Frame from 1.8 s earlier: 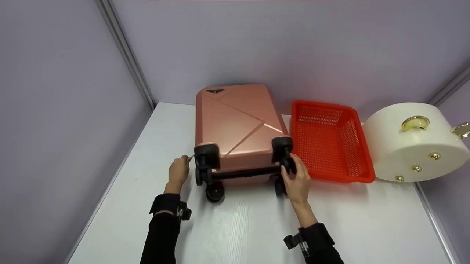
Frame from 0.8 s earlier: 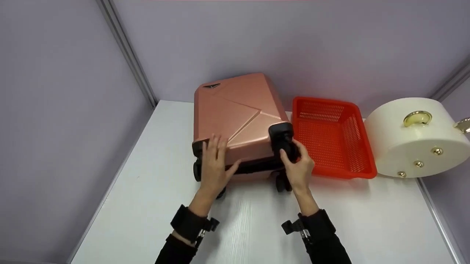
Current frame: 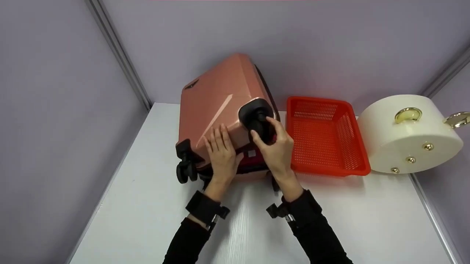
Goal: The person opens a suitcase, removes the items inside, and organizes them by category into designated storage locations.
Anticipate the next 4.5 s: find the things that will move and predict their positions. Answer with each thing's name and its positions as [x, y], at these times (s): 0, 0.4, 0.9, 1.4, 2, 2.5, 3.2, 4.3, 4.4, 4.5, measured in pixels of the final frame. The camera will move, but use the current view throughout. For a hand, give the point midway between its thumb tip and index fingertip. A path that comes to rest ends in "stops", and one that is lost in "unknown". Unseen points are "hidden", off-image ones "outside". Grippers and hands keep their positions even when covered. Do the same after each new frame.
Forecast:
rose-gold hard-shell suitcase: [228, 125] [222, 123] [215, 128] [193, 131] [191, 139] [192, 143] stops
left hand: [233, 141] [222, 139] [189, 132] [131, 141] [121, 166] [122, 177] [118, 180] [246, 177] stops
right hand: [260, 125] [268, 135] [257, 160] [256, 169] [255, 172] [255, 175] [258, 175] [314, 168] stops

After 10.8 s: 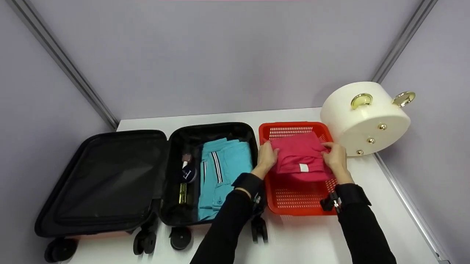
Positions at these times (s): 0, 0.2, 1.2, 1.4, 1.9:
folded pink shirt: [300, 156] [301, 164] [301, 180] stops
left hand: [275, 146] [276, 156] [282, 174] [284, 177] [271, 162]
right hand: [323, 148] [323, 155] [323, 184] [320, 183] [298, 153]

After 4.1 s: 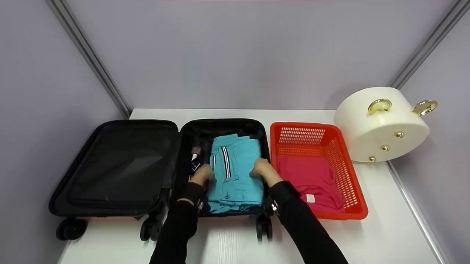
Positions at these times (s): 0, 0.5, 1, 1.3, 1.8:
light blue shorts with striped trim: [235, 173] [235, 172] [238, 171] [245, 159] [282, 147]
left hand: [212, 178] [210, 177] [213, 168] [217, 157] [251, 144]
right hand: [253, 172] [256, 168] [259, 161] [267, 151] [306, 138]

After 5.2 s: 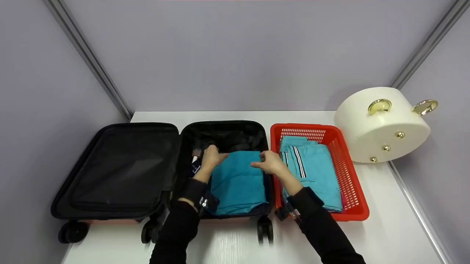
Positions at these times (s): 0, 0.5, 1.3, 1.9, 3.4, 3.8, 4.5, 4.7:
folded teal garment: [238, 182] [238, 182] [240, 182] [240, 182] [236, 176] [242, 160] [301, 148] [316, 148]
left hand: [223, 152] [218, 165] [216, 170] [217, 172] unknown
right hand: [255, 159] [251, 162] [249, 171] [252, 174] [257, 162] [266, 145] [327, 133] [339, 133]

